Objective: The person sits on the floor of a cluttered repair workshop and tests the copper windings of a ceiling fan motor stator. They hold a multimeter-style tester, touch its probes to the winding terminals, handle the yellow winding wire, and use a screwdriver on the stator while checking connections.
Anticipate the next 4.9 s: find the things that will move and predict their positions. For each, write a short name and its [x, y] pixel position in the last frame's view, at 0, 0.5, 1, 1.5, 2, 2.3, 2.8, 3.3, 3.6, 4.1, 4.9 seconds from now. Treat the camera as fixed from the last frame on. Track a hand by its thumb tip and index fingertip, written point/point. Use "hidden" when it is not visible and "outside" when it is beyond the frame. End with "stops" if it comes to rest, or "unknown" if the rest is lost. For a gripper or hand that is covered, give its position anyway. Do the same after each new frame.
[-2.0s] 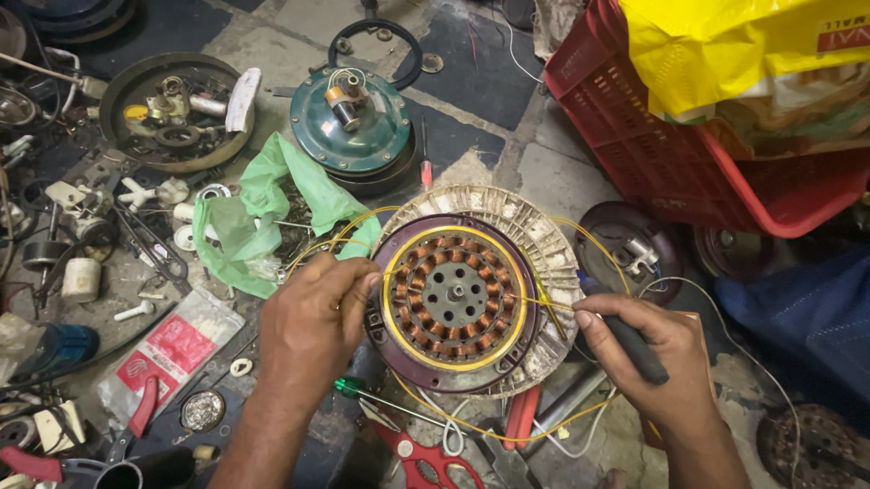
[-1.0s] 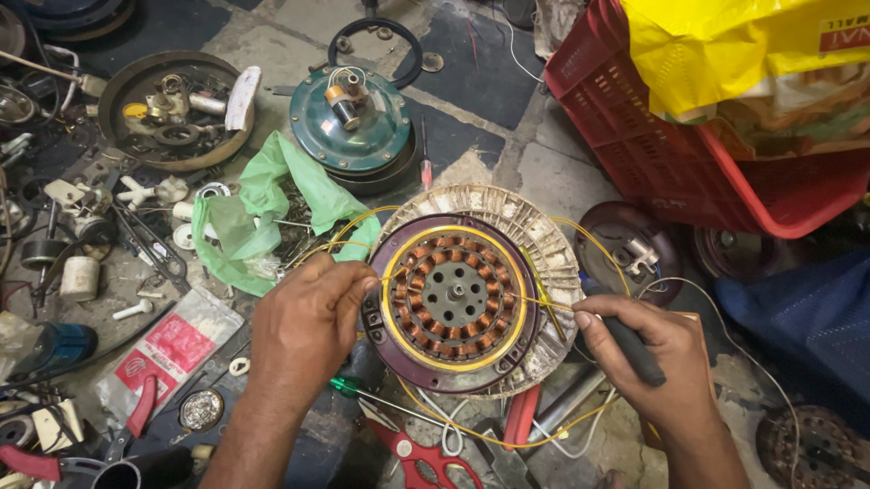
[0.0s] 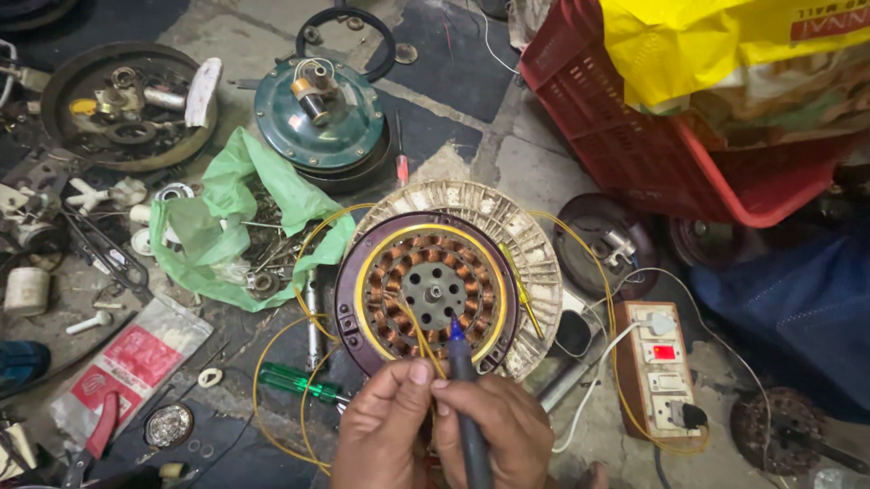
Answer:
dark marker pen with blue tip: [468, 405] [625, 315] [595, 313] [577, 301] [567, 298] [578, 301] [568, 302] [596, 301] [648, 302] [482, 389] [408, 365]
yellow test lead wire: [417, 340] [232, 277] [259, 270] [263, 269] [263, 266] [264, 266] [262, 266] [260, 266] [251, 270] [296, 304] [344, 372]
yellow test lead wire: [432, 357] [247, 279] [270, 268] [275, 267] [275, 263] [277, 264] [275, 264] [273, 264] [268, 270] [307, 305] [354, 376]
left hand: [418, 371]/[436, 370] [241, 296]/[269, 303] [268, 297]/[294, 310] [271, 298]/[296, 313] stops
right hand: [445, 390]/[448, 376] [596, 297]/[592, 285] [565, 299]/[561, 296] [548, 291]/[543, 287] [535, 293]/[533, 283] [544, 295]/[543, 286] [534, 298]/[534, 285] [562, 289]/[561, 281] [613, 277]/[626, 262] [462, 381]/[481, 365] [422, 409]/[416, 377]

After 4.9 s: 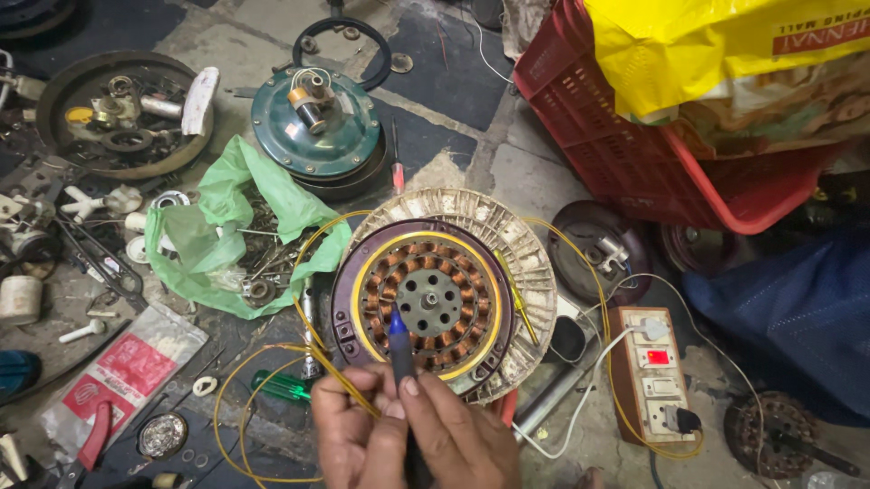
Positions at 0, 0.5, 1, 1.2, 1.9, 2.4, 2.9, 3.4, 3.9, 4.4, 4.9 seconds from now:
dark marker pen with blue tip: [404, 374] [364, 347] [304, 291] [294, 288] [398, 343] [421, 372] [420, 373] [420, 374] [410, 390] [403, 395] [438, 430]
blue marker cap: hidden hidden [582, 293] [577, 293] [536, 311] [514, 336] [517, 325] [498, 333] [458, 368] [451, 379] [482, 419]
yellow test lead wire: [340, 380] [298, 348] [223, 284] [214, 286] [321, 300] [367, 311] [366, 313] [368, 315] [364, 332] [370, 328] [277, 268]
yellow test lead wire: [349, 384] [306, 350] [229, 283] [221, 284] [327, 299] [374, 310] [373, 313] [375, 314] [371, 331] [377, 327] [294, 265]
left hand: [396, 404]/[370, 380] [341, 370]/[342, 352] [258, 304]/[269, 283] [253, 307]/[262, 291] [344, 328]/[353, 306] [376, 338]/[385, 317] [375, 340]/[385, 316] [377, 339]/[386, 317] [359, 358]/[365, 327] [358, 363]/[368, 326] [279, 301]/[300, 286]
right hand: [418, 417]/[411, 385] [442, 409]/[431, 377] [590, 300]/[601, 260] [581, 301]/[587, 262] [527, 327]/[526, 293] [516, 352]/[514, 322] [539, 319]/[526, 298] [519, 338]/[507, 313] [477, 373]/[467, 351] [471, 390]/[466, 369] [505, 419]/[498, 416]

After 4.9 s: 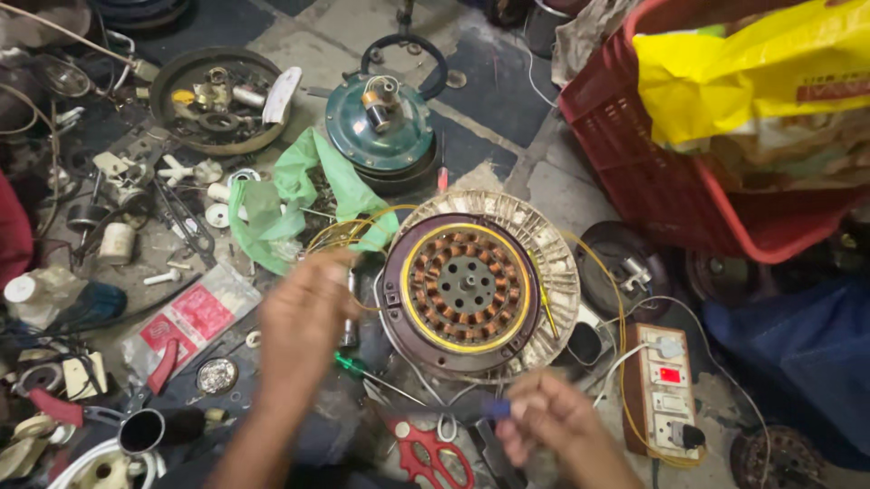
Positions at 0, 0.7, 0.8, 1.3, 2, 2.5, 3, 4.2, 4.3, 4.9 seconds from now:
yellow tester screwdriver: [545, 302] [547, 297] [549, 279] [533, 268] [472, 251] [472, 252] [486, 256] [438, 285] [465, 245] [501, 237]
yellow test lead wire: [340, 242] [340, 228] [345, 231] [357, 235] [359, 236] [357, 264] [362, 250] [359, 249] [333, 255] [355, 269]
yellow test lead wire: [353, 242] [344, 228] [348, 230] [361, 235] [363, 235] [361, 263] [366, 249] [362, 248] [337, 255] [359, 269]
left hand: [338, 270]/[356, 260] [350, 249]/[359, 236] [353, 249]/[364, 237] [366, 256]/[377, 243] [371, 255]/[380, 243] [394, 270]/[372, 249] [410, 263]/[402, 256] [394, 259]/[399, 250] [378, 258]/[375, 250] [426, 284]/[391, 274]
right hand: [519, 410]/[513, 407] [561, 321]/[571, 298] [568, 321]/[573, 302] [516, 287]/[525, 271] [457, 274]/[459, 268] [457, 275]/[458, 271] [497, 281]/[487, 257] [490, 280]/[468, 262] [503, 275]/[491, 247] [507, 251]/[504, 246]

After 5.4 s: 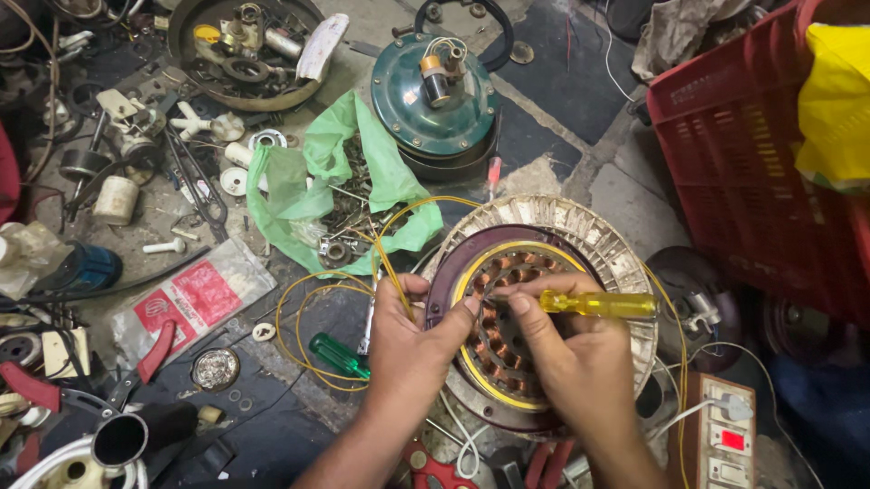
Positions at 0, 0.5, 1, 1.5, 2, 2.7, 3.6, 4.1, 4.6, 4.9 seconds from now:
yellow tester screwdriver: [585, 303] [578, 294] [576, 293] [574, 295] [576, 296] [576, 302] [670, 326] [649, 326] stops
yellow test lead wire: [393, 276] [392, 276] [391, 278] [391, 275] [389, 276] [389, 274] [356, 244] [457, 390] [392, 366] [396, 238]
yellow test lead wire: [397, 276] [396, 276] [395, 278] [395, 275] [393, 275] [393, 274] [362, 245] [463, 392] [492, 408] [679, 355]
left hand: [469, 303]/[430, 285] [471, 302]/[430, 283] [468, 302]/[429, 285] [470, 301]/[429, 282] [469, 302]/[428, 283] [469, 303]/[430, 284] [371, 291]/[371, 252] [448, 449]/[450, 444] [405, 418]/[412, 422] [353, 278]/[359, 246]
right hand: [515, 302]/[522, 291] [514, 295]/[518, 293] [512, 290]/[512, 292] [513, 291]/[512, 290] [509, 296]/[510, 292] [512, 296]/[510, 292] [635, 356]/[643, 343] outside/[447, 466] [493, 447]/[487, 436] [682, 398]/[683, 373]

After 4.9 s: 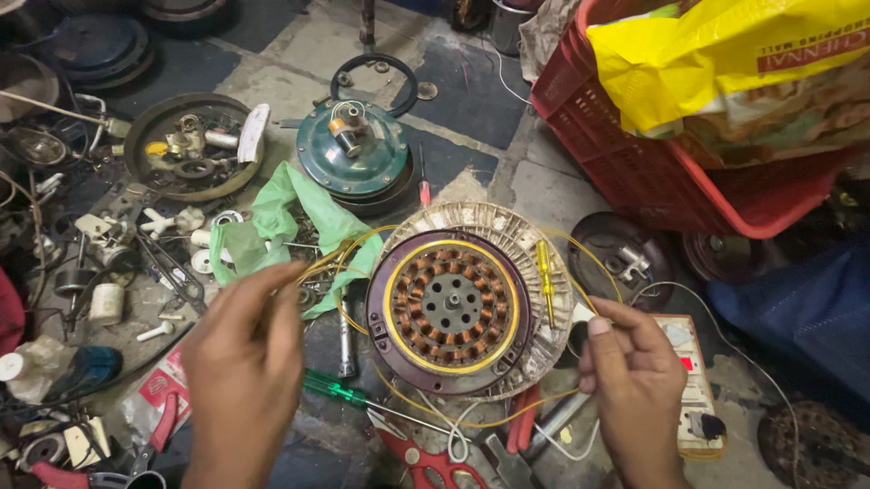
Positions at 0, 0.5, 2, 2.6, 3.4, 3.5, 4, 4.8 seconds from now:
yellow test lead wire: [319, 264] [352, 289] [366, 302] [365, 311] [364, 310] [364, 308] [293, 247] [359, 327]
yellow test lead wire: [585, 297] [564, 329] [557, 334] [558, 334] [558, 333] [558, 333] [594, 303] [368, 329]
left hand: [292, 302]/[291, 277] [320, 294]/[332, 280] [348, 305]/[350, 293] [334, 316]/[349, 300] [337, 315]/[350, 302] [336, 315]/[350, 301] [286, 280]/[293, 276] [374, 350]/[391, 345]
right hand: [594, 330]/[593, 311] [594, 346]/[592, 337] [579, 353]/[573, 336] [580, 353]/[574, 338] [582, 353]/[575, 338] [582, 352]/[575, 337] [613, 338]/[609, 319] [435, 392]/[438, 377]

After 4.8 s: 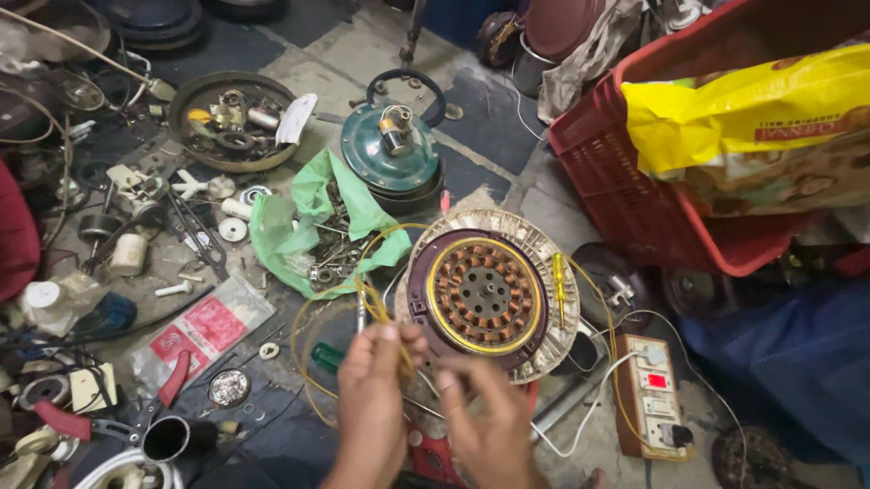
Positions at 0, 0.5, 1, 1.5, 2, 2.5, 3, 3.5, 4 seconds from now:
ceiling fan stator with copper windings in maroon housing: [478, 299] [478, 299] [513, 297] [539, 299] [496, 284] [482, 281] stops
yellow test lead wire: [377, 310] [395, 273] [433, 261] [490, 232] [415, 216] [394, 220] [339, 231] [449, 340] [604, 368]
yellow test lead wire: [385, 312] [400, 273] [439, 261] [496, 232] [421, 217] [398, 220] [346, 231] [459, 340] [616, 348]
left hand: [389, 332]/[403, 331] [403, 294]/[416, 298] [439, 280]/[451, 284] [490, 253]/[504, 255] [421, 243]/[434, 245] [397, 237]/[410, 242] [353, 252]/[366, 248] [433, 362]/[451, 352] [435, 283]/[433, 268]
right hand: [448, 374]/[452, 360] [488, 287]/[525, 254] [519, 295]/[544, 262] [546, 299]/[536, 266] [510, 288]/[512, 262] [503, 294]/[509, 267] [532, 302]/[542, 276] [466, 385]/[464, 373] [597, 393]/[589, 384]

